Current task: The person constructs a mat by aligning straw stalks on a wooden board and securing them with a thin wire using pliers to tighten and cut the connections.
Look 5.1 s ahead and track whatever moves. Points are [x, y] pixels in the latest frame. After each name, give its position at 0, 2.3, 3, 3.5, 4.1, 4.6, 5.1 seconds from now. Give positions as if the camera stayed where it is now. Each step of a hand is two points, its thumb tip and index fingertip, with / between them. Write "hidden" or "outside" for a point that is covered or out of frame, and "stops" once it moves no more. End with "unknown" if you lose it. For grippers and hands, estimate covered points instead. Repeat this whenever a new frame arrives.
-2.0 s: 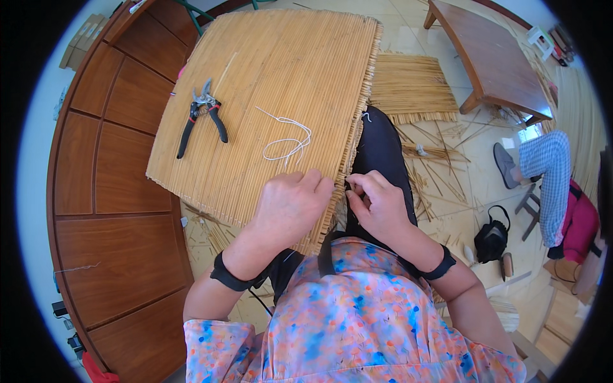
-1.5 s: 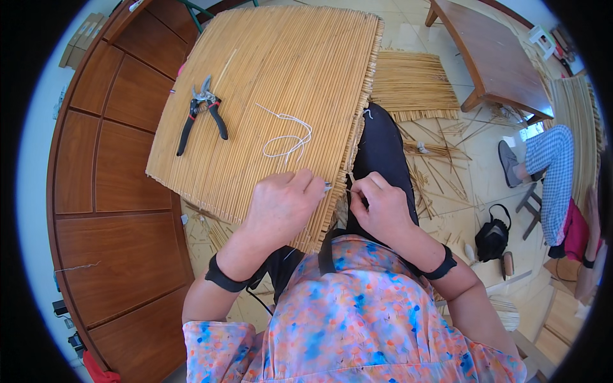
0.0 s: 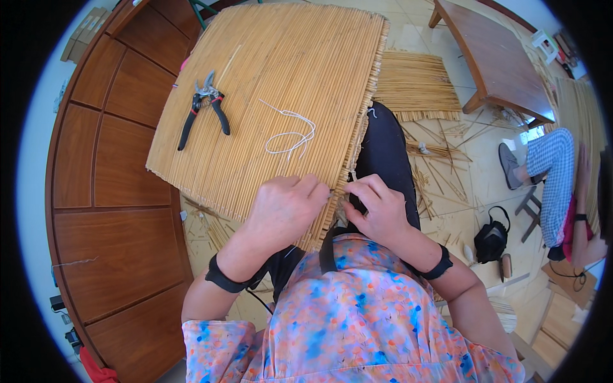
small metal thread snips: [331, 193] hidden hidden hidden hidden [322, 181] [321, 180]
right hand: [351, 198]/[352, 190] [355, 192]/[354, 183] [353, 192]/[353, 187] [352, 193]/[360, 196] [348, 201]/[357, 199] [364, 202]/[372, 204] [358, 194]/[366, 193]

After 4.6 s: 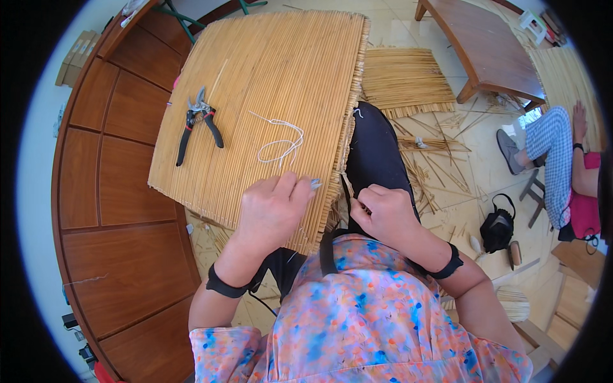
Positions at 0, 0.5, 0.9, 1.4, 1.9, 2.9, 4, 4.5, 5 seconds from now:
black and red pruning shears: [199, 112] [199, 112] [199, 112] [199, 112] [199, 112] [199, 112] [308, 125] [403, 159] [453, 133]
small metal thread snips: [314, 185] [313, 185] [307, 186] [299, 192] [261, 209] [178, 185] hidden hidden hidden
left hand: [306, 196]/[304, 185] [307, 198]/[304, 183] [303, 197]/[299, 183] [297, 202]/[292, 189] [263, 217]/[255, 208] [184, 186]/[177, 183] [252, 192]/[244, 185] [341, 218]/[347, 194] [217, 197]/[223, 186]
right hand: [359, 202]/[367, 203] [352, 195]/[360, 193] [332, 193]/[336, 205] [328, 195]/[331, 205] [326, 199]/[329, 204] [336, 196]/[338, 198] [342, 218]/[311, 167] [432, 236]/[359, 155] [446, 138]/[439, 135]

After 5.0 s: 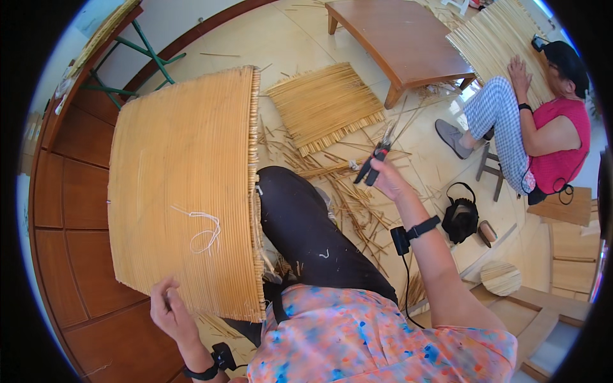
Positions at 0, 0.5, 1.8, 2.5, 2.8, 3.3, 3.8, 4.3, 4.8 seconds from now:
black and red pruning shears: [379, 153] [367, 196] [283, 269] [336, 201] [355, 173] [371, 191] [371, 189] hidden hidden
small metal thread snips: hidden hidden [283, 273] [196, 294] [173, 290] [172, 292] [177, 279] [136, 297] [151, 308]
left hand: [170, 292]/[171, 282] [158, 300]/[162, 298] [301, 284]/[268, 267] [211, 289]/[177, 272] [178, 284]/[171, 278] [177, 288]/[174, 285] [185, 282]/[177, 278] [136, 289]/[139, 289] [127, 263]/[130, 259]
right hand: [371, 163]/[366, 158] [358, 214]/[379, 198] [301, 301]/[288, 286] [328, 240]/[324, 222] [353, 186]/[360, 182] [367, 202]/[379, 195] [370, 188]/[381, 179] [337, 173]/[332, 169] [290, 255]/[283, 249]

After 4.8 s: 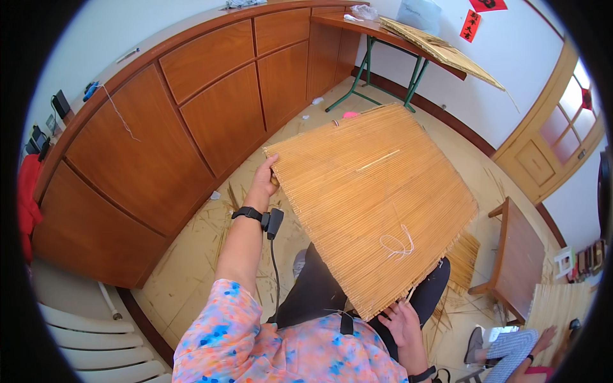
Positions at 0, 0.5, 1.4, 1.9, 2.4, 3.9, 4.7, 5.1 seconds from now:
large straw mat: [372, 201] [364, 196] [379, 212] [374, 214] [367, 221] [364, 227] [366, 222] [373, 219]
small metal thread snips: [249, 195] [250, 220] [249, 276] [268, 234] [270, 233] [274, 306] [275, 303] [272, 282]
left hand: [276, 153]/[280, 156] [248, 198]/[250, 191] [264, 286]/[267, 278] [275, 235]/[282, 236] [282, 243]/[286, 235] [289, 313]/[287, 289] [288, 311]/[285, 284] [280, 302]/[273, 264]
right hand: [401, 304]/[396, 297] [417, 306]/[421, 291] [474, 266]/[466, 254] [478, 290]/[473, 289] [415, 317]/[409, 317] [405, 292]/[400, 284] stops

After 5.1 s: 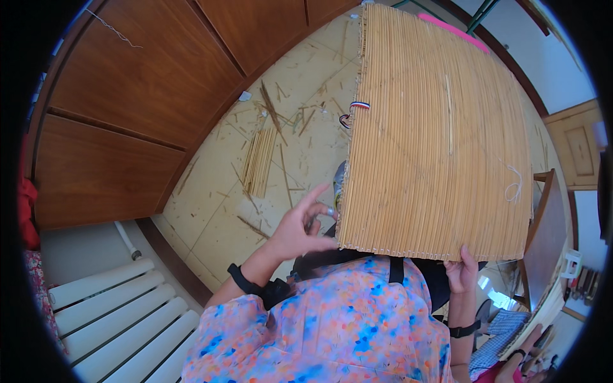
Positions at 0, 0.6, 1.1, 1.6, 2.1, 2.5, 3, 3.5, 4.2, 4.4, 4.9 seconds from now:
large straw mat: [438, 144] [439, 142] [438, 139] [444, 137] [445, 136] [446, 142] [447, 142] [448, 137] [445, 139] [445, 139] [449, 136]
small metal thread snips: [326, 213] [330, 171] [330, 168] [340, 170] [343, 161] [342, 167] [339, 73] [347, 64] [350, 72] [349, 85] [352, 113]
left hand: [335, 241]/[327, 186] [349, 183]/[344, 182] [347, 173]/[344, 179] [358, 176]/[352, 181] [362, 168]/[356, 174] [362, 173]/[359, 178] [355, 71]/[355, 83] [365, 65]/[361, 76] [367, 75]/[366, 85] [363, 85]/[362, 99] [375, 127]/[373, 126]

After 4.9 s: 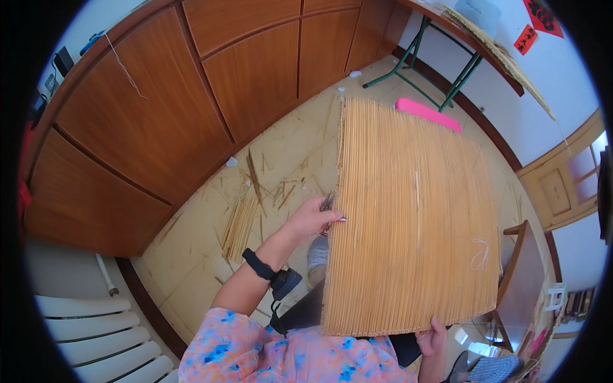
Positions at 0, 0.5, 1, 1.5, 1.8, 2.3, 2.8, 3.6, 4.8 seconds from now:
small metal thread snips: [327, 202] [321, 173] [326, 152] [327, 145] [327, 139] [327, 136] [326, 132] [325, 124] [324, 152]
left hand: [345, 216]/[344, 214] [337, 176]/[336, 184] [342, 154]/[338, 160] [340, 146]/[338, 155] [344, 139]/[336, 150] [341, 135]/[332, 143] [337, 135]/[336, 146] [331, 127]/[334, 136] [340, 153]/[336, 163]

